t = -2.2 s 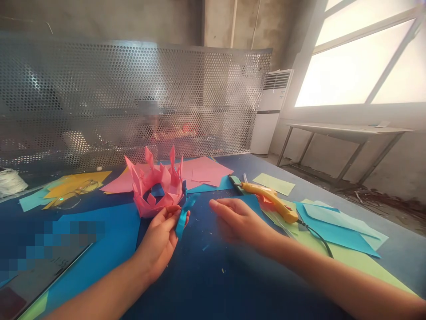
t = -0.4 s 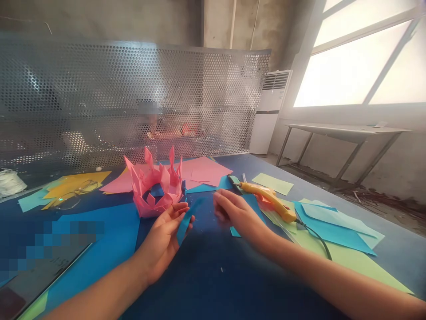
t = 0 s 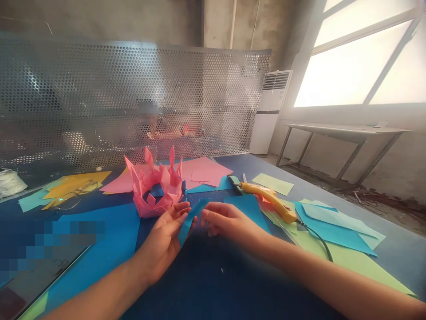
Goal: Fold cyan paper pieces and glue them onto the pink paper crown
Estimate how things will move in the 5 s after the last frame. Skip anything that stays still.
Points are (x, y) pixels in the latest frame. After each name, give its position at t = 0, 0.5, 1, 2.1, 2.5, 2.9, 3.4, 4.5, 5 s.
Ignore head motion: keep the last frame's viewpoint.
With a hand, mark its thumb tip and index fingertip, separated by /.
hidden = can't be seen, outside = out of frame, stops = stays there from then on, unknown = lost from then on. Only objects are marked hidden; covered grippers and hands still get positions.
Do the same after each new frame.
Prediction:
folded cyan paper piece: (188, 222) (193, 222) (196, 224) (199, 220) (198, 221) (198, 222) (198, 221) (201, 223) (203, 223)
left hand: (186, 215)/(187, 205) (189, 215)/(188, 206) (193, 215)/(192, 209) (194, 212)/(197, 215) (197, 214)/(200, 210) (196, 216)/(197, 212) (197, 214)/(196, 211) (201, 221)/(200, 218) (200, 221)/(198, 225)
right hand: (200, 213)/(203, 222) (197, 222)/(203, 225) (197, 222)/(205, 226) (199, 216)/(201, 217) (199, 218)/(199, 220) (199, 219)/(202, 211) (200, 216)/(201, 201) (202, 218)/(197, 206) (202, 223)/(193, 218)

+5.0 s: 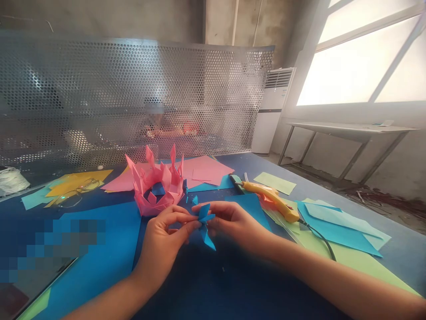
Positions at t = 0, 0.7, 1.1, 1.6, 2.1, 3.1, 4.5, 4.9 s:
folded cyan paper piece: (204, 222) (203, 218) (202, 218) (203, 225) (198, 229) stops
left hand: (201, 220)/(199, 224) (198, 218)/(196, 223) (198, 221)/(198, 215) (197, 225)/(199, 228) (199, 223)/(197, 226) stops
right hand: (203, 222)/(194, 216) (207, 220)/(194, 205) (205, 219)/(198, 210) (205, 220)/(207, 218) (204, 227)/(200, 222) (208, 214)/(228, 224) (210, 214)/(225, 221) (208, 223)/(225, 222)

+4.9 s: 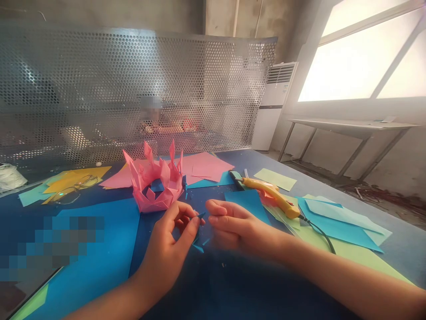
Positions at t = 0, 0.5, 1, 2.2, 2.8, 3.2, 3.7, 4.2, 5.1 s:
folded cyan paper piece: (200, 225) (194, 228) (187, 215) (192, 215) (195, 218) (194, 216) (199, 215) (198, 220) (201, 214)
left hand: (197, 215)/(196, 221) (193, 210)/(190, 214) (184, 203)/(178, 202) (185, 206)/(183, 201) (192, 210)/(189, 202) (203, 219)/(201, 215) (201, 215)/(198, 213) (200, 221)/(198, 215) (203, 217)/(201, 214)
right hand: (208, 219)/(226, 218) (214, 192)/(229, 210) (208, 206)/(209, 205) (204, 210)/(198, 201) (202, 215)/(197, 209) (210, 219)/(205, 216) (210, 222)/(205, 218) (213, 222)/(204, 217) (201, 216)/(205, 217)

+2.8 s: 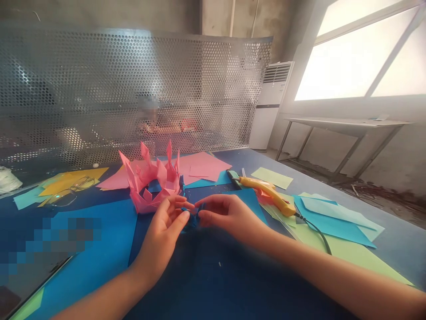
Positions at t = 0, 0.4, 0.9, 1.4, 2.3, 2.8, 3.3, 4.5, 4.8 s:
left hand: (189, 210)/(186, 202) (199, 218)/(197, 214) (197, 215)/(194, 212) (197, 220)/(195, 215) (199, 217)/(198, 214) (194, 213)/(194, 224) (182, 210)/(184, 219) (185, 205)/(186, 216) (188, 205)/(189, 213)
right hand: (199, 214)/(194, 209) (206, 218)/(201, 216) (207, 222)/(202, 217) (210, 221)/(200, 217) (197, 216)/(201, 216) (194, 222)/(202, 217) (206, 208)/(203, 186) (235, 180)/(242, 184) (220, 187)/(229, 191)

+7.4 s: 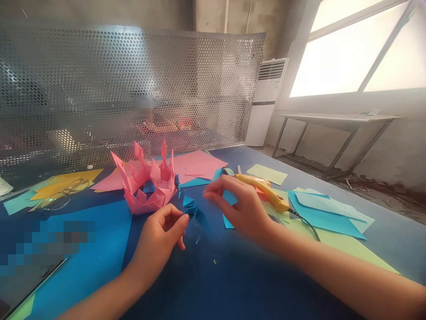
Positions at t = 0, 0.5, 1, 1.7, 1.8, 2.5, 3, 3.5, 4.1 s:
left hand: (190, 213)/(182, 227) (190, 212)/(183, 224) (190, 212)/(184, 221) (189, 212)/(182, 208) (190, 214)/(184, 211) (189, 215)/(187, 214) stops
right hand: (205, 196)/(206, 201) (196, 212)/(197, 216) (217, 189)/(214, 172) (195, 211)/(190, 211) (196, 210)/(191, 214) (192, 214)/(188, 202) (191, 216)/(189, 208) (196, 217)/(189, 219) (195, 221)/(186, 222)

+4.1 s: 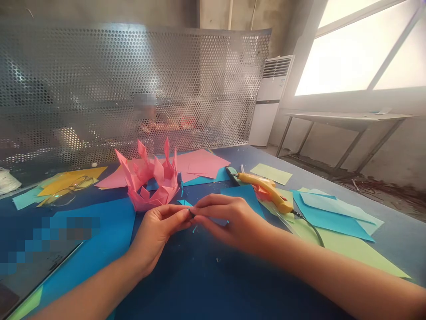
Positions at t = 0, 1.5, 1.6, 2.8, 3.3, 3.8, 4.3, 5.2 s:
left hand: (191, 209)/(191, 210) (194, 212)/(192, 214) (193, 210)/(191, 214) (186, 214)/(189, 215) (188, 217)/(190, 216) (185, 219)/(190, 223) (186, 219)/(189, 226) (191, 218)/(192, 218)
right hand: (199, 220)/(189, 220) (194, 213)/(195, 218) (195, 213)/(193, 215) (200, 211)/(193, 211) (197, 213)/(196, 212) (191, 216)/(196, 220) (198, 217)/(195, 212) (201, 215)/(196, 215)

